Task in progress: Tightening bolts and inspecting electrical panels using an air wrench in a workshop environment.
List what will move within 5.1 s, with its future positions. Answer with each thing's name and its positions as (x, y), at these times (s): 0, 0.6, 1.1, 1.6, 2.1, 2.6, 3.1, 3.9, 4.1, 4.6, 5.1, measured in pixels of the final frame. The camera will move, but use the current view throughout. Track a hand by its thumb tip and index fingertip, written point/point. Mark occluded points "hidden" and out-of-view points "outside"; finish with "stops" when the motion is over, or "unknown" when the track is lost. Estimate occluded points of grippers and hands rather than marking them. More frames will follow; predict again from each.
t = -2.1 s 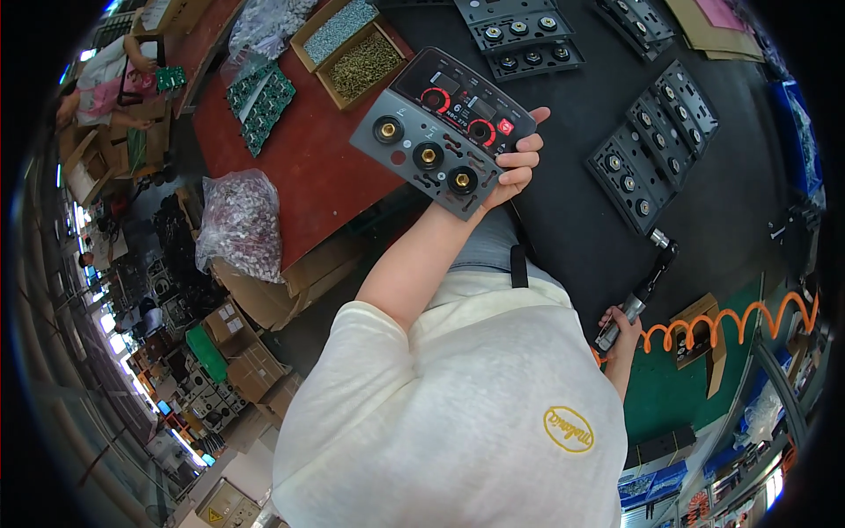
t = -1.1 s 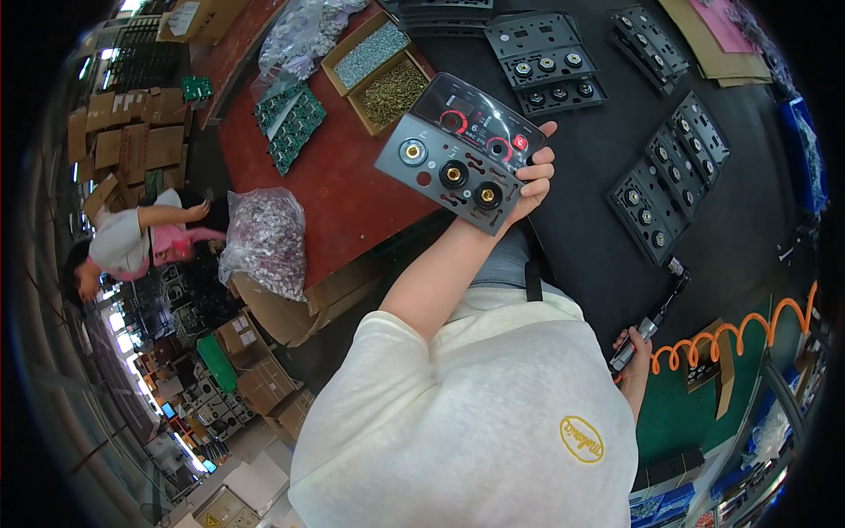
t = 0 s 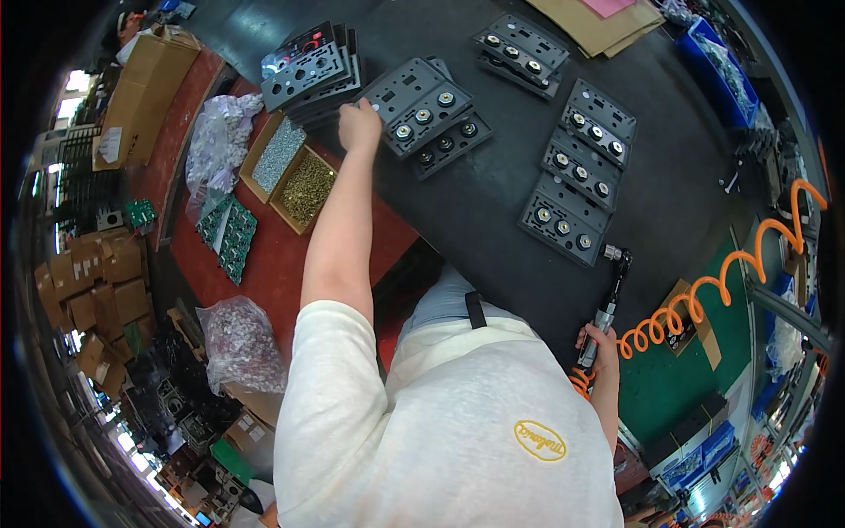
air ratchet wrench: (607, 306) (604, 305) (606, 324) (619, 362) (599, 363) (603, 362) (606, 360) (592, 358) stops
gray three-socket panel: (584, 168) (584, 168) (577, 165) (624, 248) (595, 300) (597, 306) (600, 305) (595, 303) stops
left hand: (368, 98)/(354, 106) (532, 200)/(518, 185) (537, 140)/(520, 126) (573, 221)/(577, 199) (568, 282)/(562, 251) (598, 274)/(583, 255) (600, 274)/(594, 253) (593, 285)/(584, 254) (584, 287)/(587, 257) stops
right hand: (588, 326)/(589, 324) (585, 323)/(585, 322) (583, 345)/(590, 340) (591, 381)/(597, 376) (586, 393)/(597, 389) (592, 389)/(605, 386) (596, 389)/(608, 386) (586, 388)/(597, 382) stops

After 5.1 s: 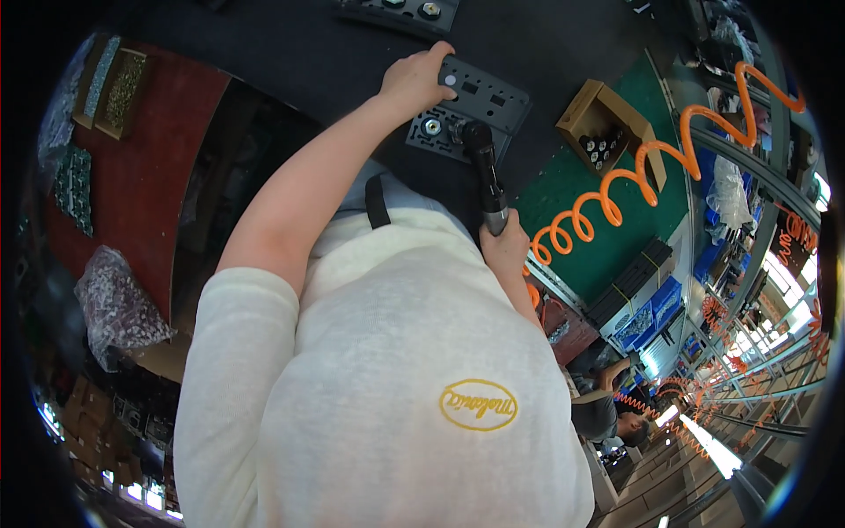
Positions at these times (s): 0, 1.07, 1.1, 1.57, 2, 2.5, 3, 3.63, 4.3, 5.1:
air ratchet wrench: (488, 182) (473, 178) (472, 178) (531, 172) (522, 129) (506, 115) (503, 157) (499, 210) (506, 199) (490, 190)
gray three-socket panel: (470, 112) (474, 119) (472, 117) (433, 98) outside outside stops
gray three-socket panel: (400, 11) (400, 11) (400, 11) (400, 11) (400, 11) (400, 11) outside (457, 122) (466, 117) (466, 113)
left hand: (451, 91)/(449, 54) (455, 97)/(455, 60) (453, 97)/(451, 60) (402, 69)/(395, 38) outside outside outside (437, 109)/(425, 59) (445, 103)/(442, 60) (445, 99)/(441, 57)
right hand: (487, 221)/(501, 210) (481, 218)/(495, 206) (480, 219)/(494, 205) (503, 205)/(516, 205) (491, 167)/(501, 164) (475, 155)/(486, 153) (477, 192)/(491, 192) (495, 246)/(509, 241) (504, 238)/(517, 233) (492, 232)/(506, 222)

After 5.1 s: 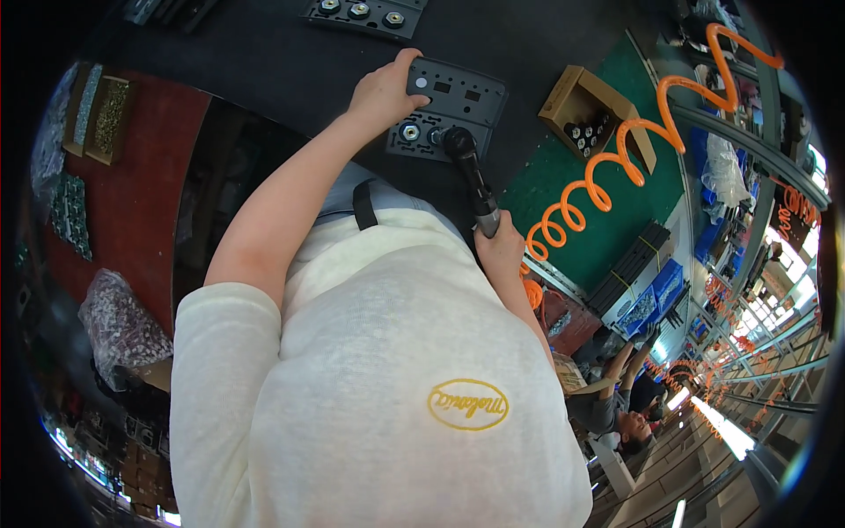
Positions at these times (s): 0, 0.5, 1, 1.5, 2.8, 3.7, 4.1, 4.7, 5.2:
air ratchet wrench: (477, 186) (474, 185) (474, 186) (455, 172) (514, 170) (492, 108) (477, 120) (468, 118) (476, 112)
gray three-socket panel: (446, 111) (446, 112) (446, 112) (446, 119) (393, 86) hidden hidden hidden hidden
gray three-socket panel: (367, 13) (367, 13) (367, 13) (367, 13) (367, 13) (367, 13) (379, 8) (396, 37) (397, 40)
left hand: (423, 99)/(415, 56) (423, 99)/(415, 59) (427, 98)/(423, 57) (426, 103)/(428, 59) (374, 55)/(364, 32) unknown
right hand: (482, 227)/(495, 217) (480, 227)/(493, 216) (482, 227)/(495, 215) (474, 215)/(485, 200) (493, 205)/(507, 203) (467, 150)/(477, 151) (460, 164)/(473, 162) (469, 163)/(483, 155) (484, 160)/(500, 148)

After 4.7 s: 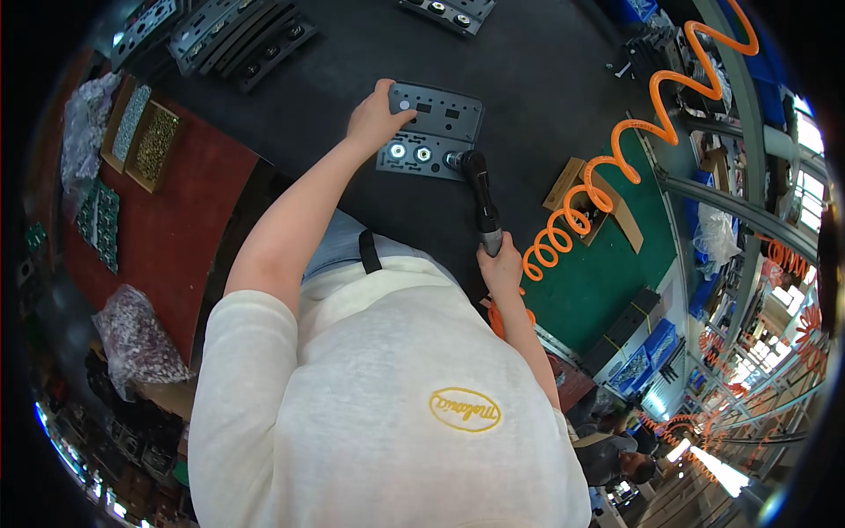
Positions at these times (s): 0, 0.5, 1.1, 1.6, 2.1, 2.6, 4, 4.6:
air ratchet wrench: (485, 206) (491, 201) (487, 206) (471, 198) (465, 207) (451, 198) (446, 201) (482, 193)
gray three-socket panel: (430, 132) (431, 135) (429, 135) (429, 137) (429, 141) (428, 141) (436, 155) (389, 120)
left hand: (411, 114)/(390, 83) (413, 116)/(399, 88) (414, 117)/(401, 88) (414, 119)/(401, 89) (417, 119)/(406, 89) (415, 125)/(402, 96) (431, 133)/(431, 99) (385, 102)/(369, 76)
right hand: (483, 247)/(495, 239) (495, 244)/(509, 234) (488, 247)/(501, 238) (483, 241)/(495, 229) (473, 247)/(486, 234) (466, 239)/(477, 225) (466, 242)/(476, 230) (482, 232)/(493, 225)

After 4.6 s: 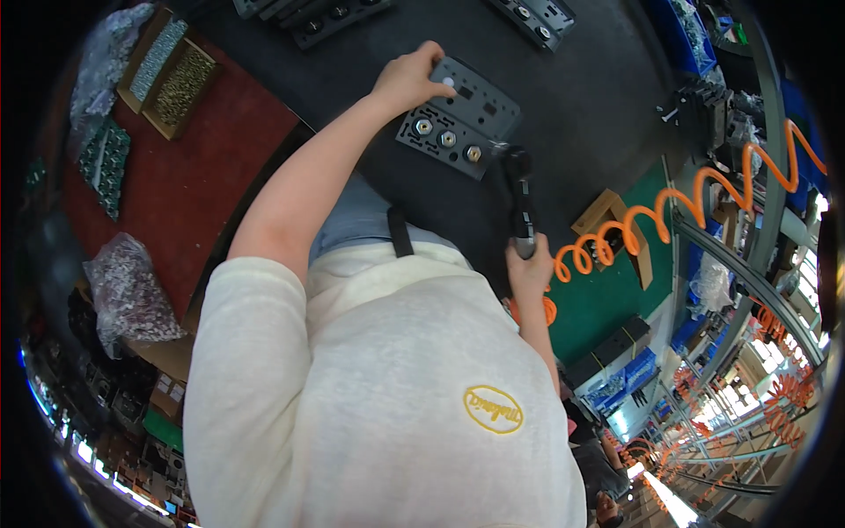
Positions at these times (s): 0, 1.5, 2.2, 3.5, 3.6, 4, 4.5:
air ratchet wrench: (522, 205) (520, 221) (498, 226) (510, 219) (506, 222) (507, 218) (493, 256)
gray three-socket panel: (458, 117) (383, 63) stops
gray three-socket panel: (533, 20) (505, 202) (468, 166) (491, 147) (493, 147) (497, 162) (502, 171)
left hand: (449, 94)/(438, 62) (463, 201)/(474, 194) (464, 116)/(465, 100) (496, 114)/(490, 85) (494, 112)/(489, 88) (496, 125)/(487, 101) (495, 138)/(488, 106)
right hand: (513, 242)/(525, 237) (495, 256)/(510, 248) (476, 273)/(490, 262) (488, 264)/(497, 255) (486, 267)/(495, 257) (490, 266)/(500, 257) (483, 274)/(494, 258)

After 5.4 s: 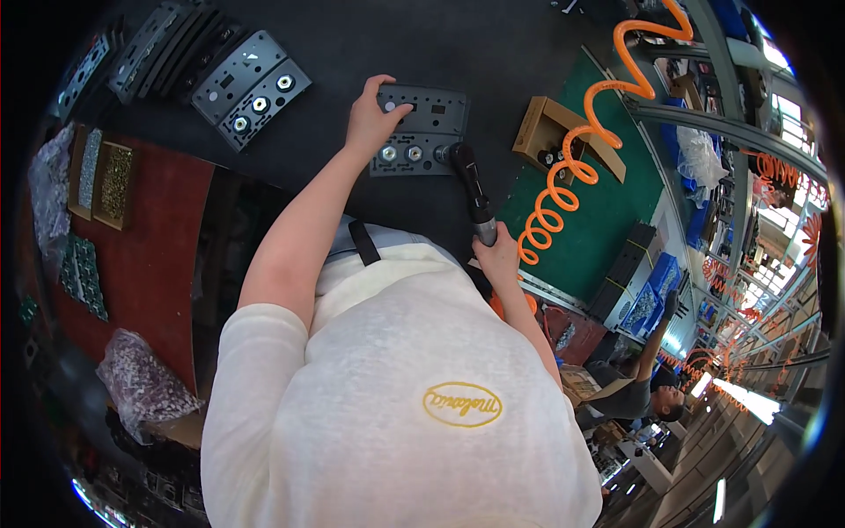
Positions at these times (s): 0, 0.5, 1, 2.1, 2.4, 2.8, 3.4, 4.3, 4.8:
air ratchet wrench: (475, 195) (477, 195) (473, 201) (458, 193) (454, 192) (440, 189) (436, 191) (380, 122) (371, 133)
gray three-socket panel: (251, 90) (251, 90) (251, 90) (251, 90) (251, 90) (251, 90) (251, 90) (285, 103) (290, 97)
gray three-socket panel: (419, 131) (420, 130) (426, 133) (422, 132) (421, 134) (422, 137) (426, 143) (408, 107) (408, 107)
left hand: (409, 108)/(392, 82) (411, 106)/(394, 84) (415, 106)/(399, 82) (415, 110)/(406, 83) (411, 113)/(402, 87) (412, 114)/(403, 88) (423, 119)/(418, 91) (247, 117)/(231, 109) (248, 110)/(236, 107)
right hand: (478, 237)/(488, 228) (481, 237)/(495, 228) (479, 242)/(492, 230) (473, 232)/(484, 220) (464, 233)/(476, 220) (459, 228)/(470, 213) (460, 229)/(469, 215) (406, 163)/(417, 151) (403, 163)/(412, 144)

